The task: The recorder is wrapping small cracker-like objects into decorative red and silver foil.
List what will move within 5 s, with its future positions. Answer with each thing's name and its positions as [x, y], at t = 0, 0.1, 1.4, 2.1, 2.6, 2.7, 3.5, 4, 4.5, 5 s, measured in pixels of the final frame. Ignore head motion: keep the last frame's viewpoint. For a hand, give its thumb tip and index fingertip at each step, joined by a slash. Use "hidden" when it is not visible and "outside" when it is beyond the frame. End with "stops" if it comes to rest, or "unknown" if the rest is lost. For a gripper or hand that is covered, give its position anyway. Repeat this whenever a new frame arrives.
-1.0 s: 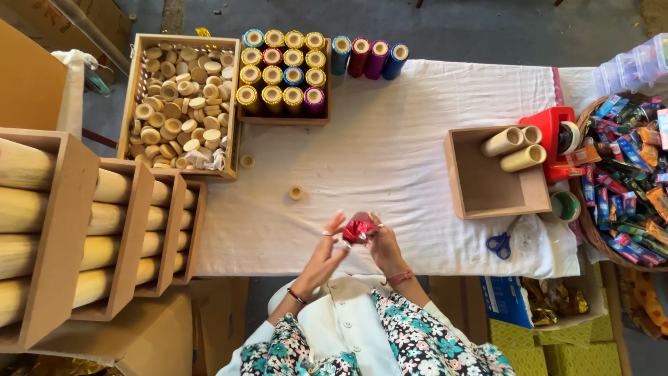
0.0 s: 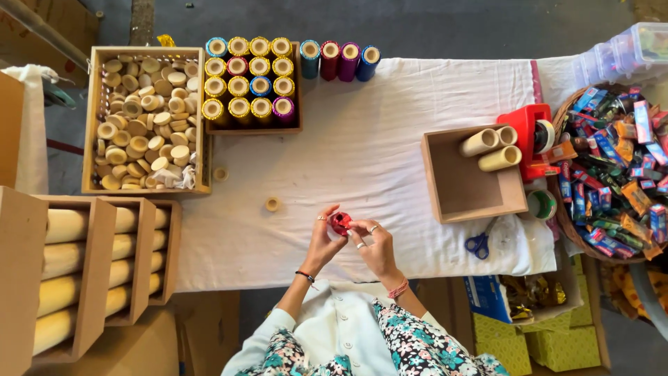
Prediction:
left hand: [345, 235]/[339, 208] [345, 240]/[337, 211] [328, 230]/[322, 211] [340, 233]/[317, 214] [345, 231]/[331, 226] [357, 234]/[339, 230] [335, 243]/[334, 239] [339, 235]/[330, 209] [351, 232]/[336, 204] [341, 233]/[331, 203]
right hand: [352, 232]/[353, 224] [354, 235]/[357, 221] [341, 231]/[346, 226] [366, 227]/[366, 221] [365, 229]/[364, 222] [365, 230]/[362, 220] [358, 235]/[354, 221] [346, 229]/[344, 211] [343, 218]/[342, 208] [344, 217]/[344, 209]

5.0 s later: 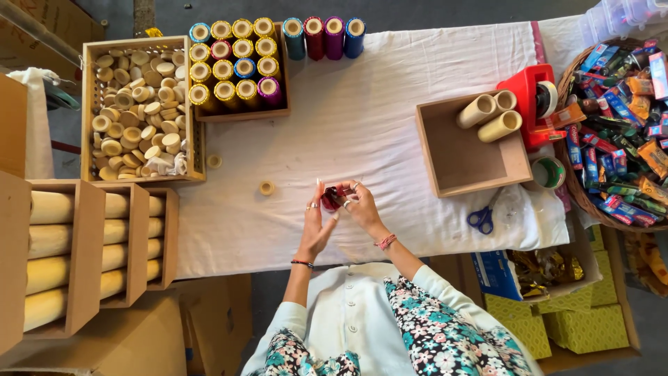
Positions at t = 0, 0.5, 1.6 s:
left hand: [333, 212]/[321, 183] [333, 208]/[328, 189] [305, 204]/[309, 187]

